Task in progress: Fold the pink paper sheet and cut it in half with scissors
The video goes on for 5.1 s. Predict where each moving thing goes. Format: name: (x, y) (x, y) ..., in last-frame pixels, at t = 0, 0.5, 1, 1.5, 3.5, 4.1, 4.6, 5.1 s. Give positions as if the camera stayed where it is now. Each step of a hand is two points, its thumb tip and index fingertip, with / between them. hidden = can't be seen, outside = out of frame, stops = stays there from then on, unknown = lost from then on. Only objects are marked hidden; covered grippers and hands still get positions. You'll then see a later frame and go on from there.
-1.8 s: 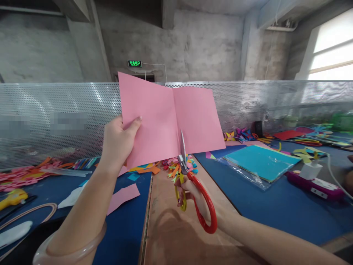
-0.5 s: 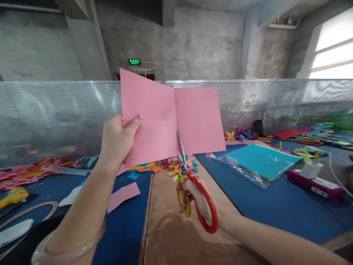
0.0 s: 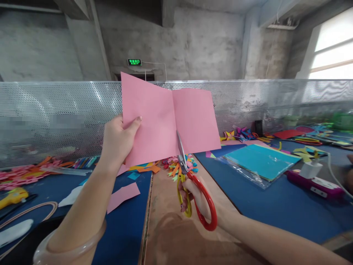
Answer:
pink paper sheet: (162, 124) (162, 124) (162, 125) (161, 125) (160, 129) (171, 133) stops
scissors with red and yellow handles: (189, 178) (189, 178) (189, 178) (190, 177) hidden (195, 175) stops
left hand: (142, 119)/(141, 117) (141, 120)/(140, 119) (141, 120)/(140, 119) (141, 121)/(140, 120) (142, 124)/(143, 122) (153, 127)/(153, 124) stops

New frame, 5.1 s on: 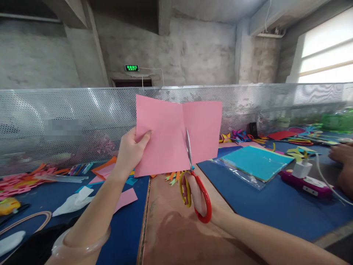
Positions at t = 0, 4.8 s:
pink paper sheet: (168, 137) (178, 149)
scissors with red and yellow handles: (194, 178) (205, 176)
left hand: (152, 132)/(151, 128) (167, 140)/(167, 136)
right hand: (185, 172)/(188, 183) (188, 171)/(181, 176)

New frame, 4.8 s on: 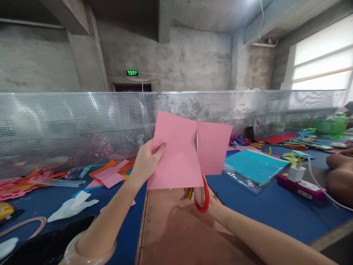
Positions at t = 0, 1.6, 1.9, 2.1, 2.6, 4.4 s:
pink paper sheet: (177, 153) (180, 158) (181, 160) (182, 160) (155, 146) (158, 181)
scissors with red and yellow handles: (203, 180) hidden (205, 183) (205, 184) hidden (184, 220)
left hand: (166, 144)/(166, 140) (170, 149)/(170, 145) (171, 150)/(172, 146) (172, 150)/(172, 146) (144, 144)/(144, 140) (139, 175)/(156, 172)

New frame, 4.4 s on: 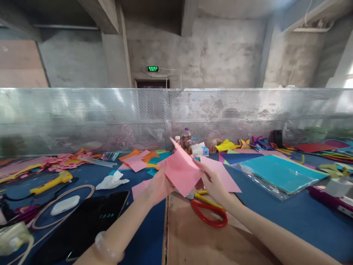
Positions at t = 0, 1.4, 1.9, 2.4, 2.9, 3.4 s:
pink paper sheet: (183, 170) (184, 176) (188, 174) (188, 175) stops
left hand: (168, 162)/(181, 162) (179, 172)/(181, 169) (179, 173)/(181, 171) (181, 173)/(183, 171) stops
right hand: (200, 172)/(194, 165) (189, 177)/(190, 172) (191, 176)/(193, 174) (192, 176)/(194, 173) stops

